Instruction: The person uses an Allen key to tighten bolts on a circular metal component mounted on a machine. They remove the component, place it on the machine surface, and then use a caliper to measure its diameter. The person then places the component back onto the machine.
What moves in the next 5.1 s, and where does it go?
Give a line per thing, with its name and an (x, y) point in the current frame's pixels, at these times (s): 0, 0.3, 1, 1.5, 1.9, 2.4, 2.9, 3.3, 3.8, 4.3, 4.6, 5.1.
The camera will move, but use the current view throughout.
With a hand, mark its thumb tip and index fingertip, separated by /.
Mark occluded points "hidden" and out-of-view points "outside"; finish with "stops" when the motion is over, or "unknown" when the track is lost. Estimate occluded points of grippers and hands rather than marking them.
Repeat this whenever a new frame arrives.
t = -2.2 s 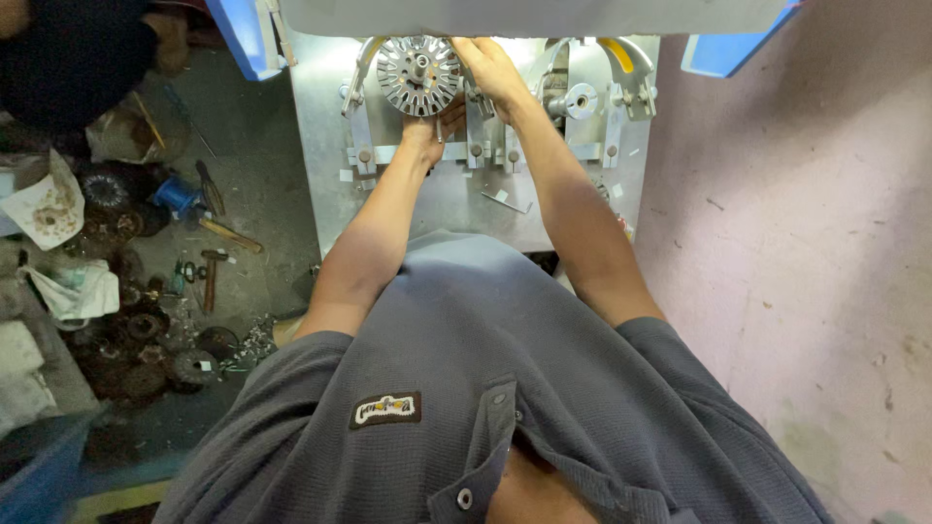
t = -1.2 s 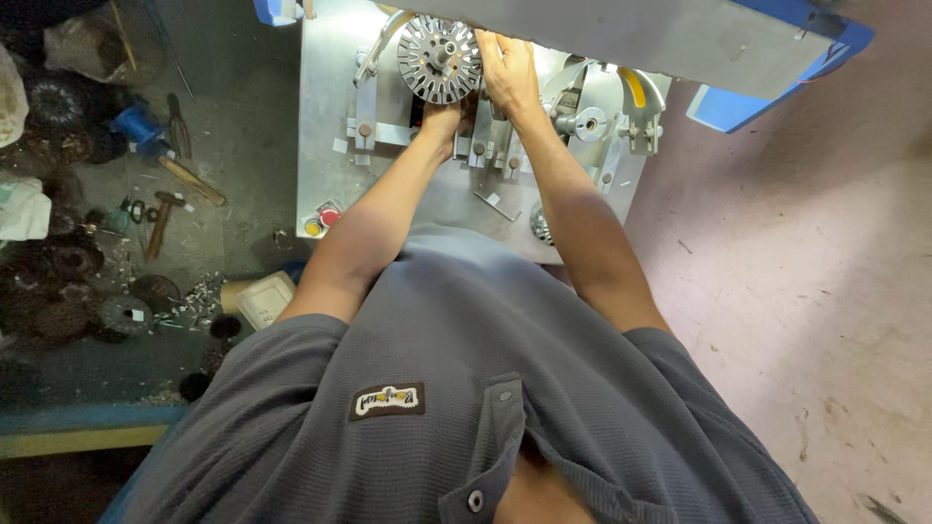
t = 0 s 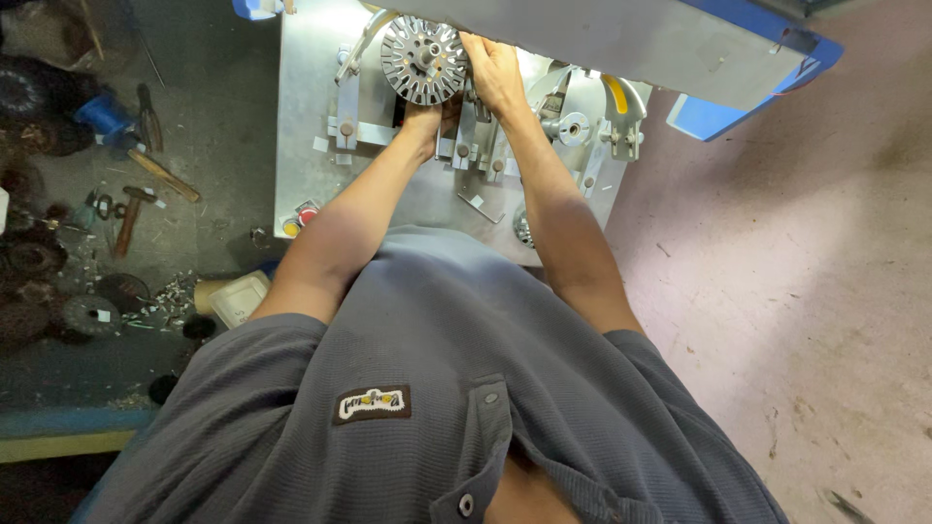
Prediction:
long Allen key: (437, 137) (440, 137) (439, 141) (442, 142) (450, 137) (444, 139) (443, 157) (449, 176) (454, 163) (467, 154) (473, 141) (472, 145)
left hand: (447, 82)/(460, 88) (446, 82)/(455, 86) (449, 82)/(458, 89) (447, 83)/(459, 88) (453, 90)/(458, 93) (448, 84)/(455, 82) (444, 96)/(450, 111) (455, 109)/(460, 141) (460, 93)/(463, 132) (459, 90)/(470, 126) (463, 92)/(471, 112) (469, 89)/(467, 108)
right hand: (467, 33)/(460, 32) (467, 35)/(463, 34) (467, 33)/(464, 50) (468, 31)/(463, 50) (467, 30)/(463, 51) (466, 29)/(466, 55) (467, 28)/(472, 58) (468, 32)/(472, 58) (472, 35)/(478, 62) (471, 36)/(478, 62) (473, 35)/(472, 60) (475, 19)/(464, 34)

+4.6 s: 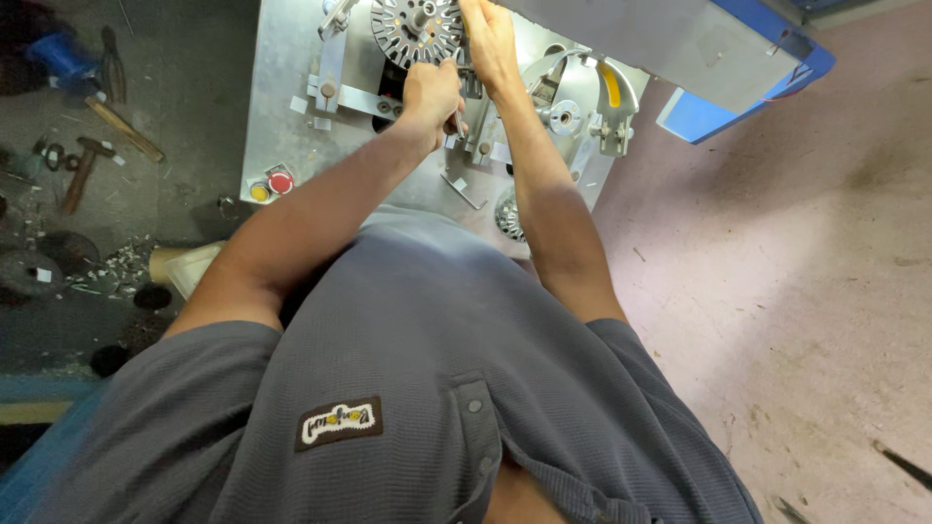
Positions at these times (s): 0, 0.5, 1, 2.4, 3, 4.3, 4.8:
long Allen key: (459, 116) (458, 121) (455, 138) (450, 129) (442, 122) (394, 74) (397, 71)
left hand: (452, 62)/(459, 85) (460, 59)/(455, 80) (447, 71)/(455, 100) (456, 65)/(453, 62) (452, 64)/(440, 59) (370, 54)/(381, 71) (373, 53)/(379, 74)
right hand: outside/(463, 28) outside outside/(459, 2) outside outside outside/(459, 20) outside/(460, 20)

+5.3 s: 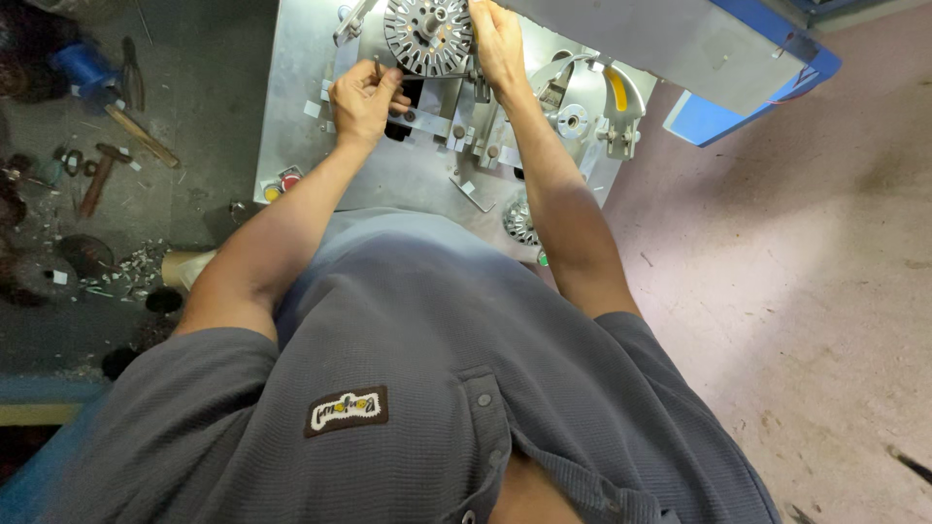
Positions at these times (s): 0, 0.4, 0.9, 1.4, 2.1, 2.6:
long Allen key: (400, 79) (375, 75) (426, 138) (449, 134) (456, 142) (448, 144)
left hand: (397, 68)/(395, 80) (339, 55)/(349, 75) (451, 88)/(451, 100) (451, 68)/(463, 87) (455, 70)/(460, 90) (454, 66)/(446, 49)
right hand: (476, 1)/(474, 31) outside/(470, 26) outside/(471, 26) (472, 0)/(469, 29) (469, 1)/(459, 29) outside

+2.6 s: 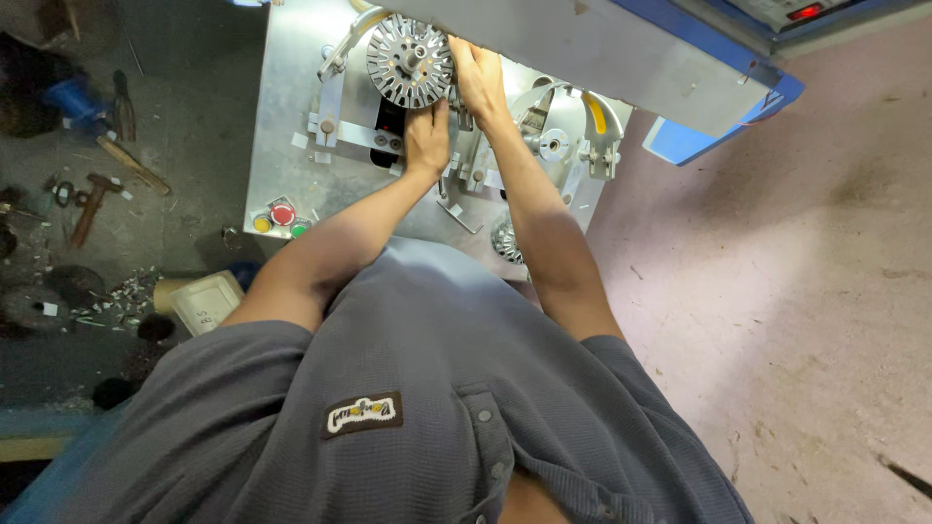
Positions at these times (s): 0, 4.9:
long Allen key: (440, 167) (422, 161)

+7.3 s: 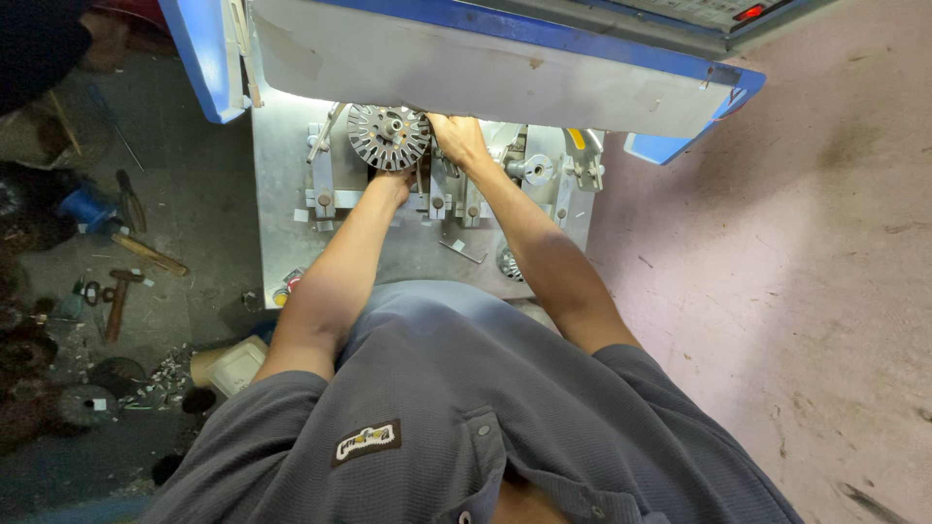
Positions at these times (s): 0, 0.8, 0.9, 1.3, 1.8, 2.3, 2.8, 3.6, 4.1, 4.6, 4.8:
long Allen key: (419, 179) (414, 200) (411, 201) (434, 202) (406, 204) (414, 202) (425, 183) (428, 182) (434, 184) (429, 181) (427, 178)
left hand: (419, 143)/(419, 143) (427, 180)/(427, 167) (419, 176)/(420, 170) (431, 167)/(428, 154) (422, 156)/(417, 148) (422, 152)/(416, 141) (405, 134)/(410, 131) (414, 132)/(422, 131) (418, 140)/(422, 140) (410, 156)/(409, 148) (417, 158)/(414, 149)
right hand: (427, 105)/(426, 101) (430, 125)/(424, 110) (433, 128)/(426, 116) (436, 127)/(428, 111) (432, 108)/(434, 111) (432, 105)/(426, 98) (428, 110)/(423, 102) (432, 114)/(426, 106) stops

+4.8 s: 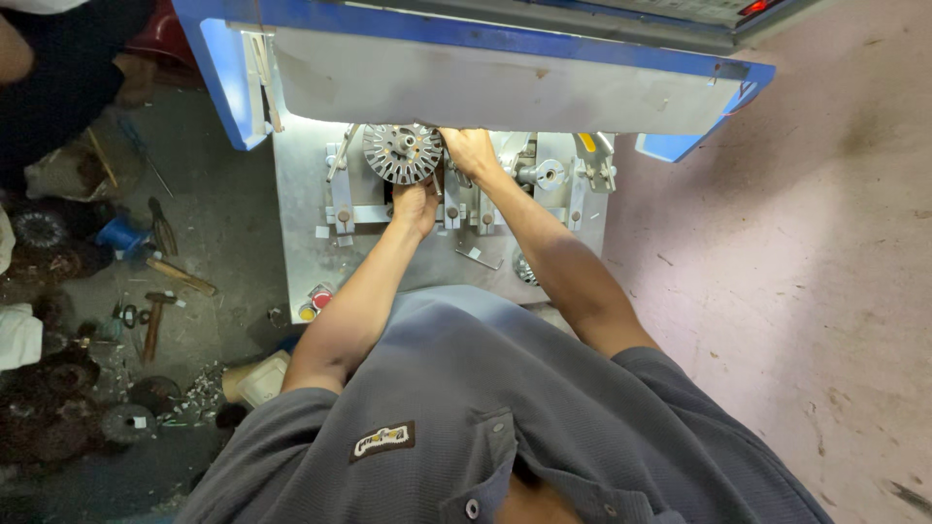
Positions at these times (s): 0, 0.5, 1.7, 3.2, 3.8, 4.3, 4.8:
long Allen key: (437, 186) (429, 193) (429, 186) (439, 200) (436, 241) (434, 255) (449, 254)
short Allen key: (478, 259) (478, 259) (478, 259) (478, 259) (478, 259) (478, 259) (462, 242)
left hand: (426, 167)/(423, 159) (433, 169)/(422, 151) (442, 158)/(439, 144) (443, 160)/(444, 151) (448, 169)/(390, 143) unknown
right hand: (440, 120)/(438, 114) (438, 120)/(440, 110) (424, 199)/(464, 182) (434, 212)/(446, 204) (448, 259)/(455, 257) (453, 278)/(463, 270) (445, 246)/(449, 236)

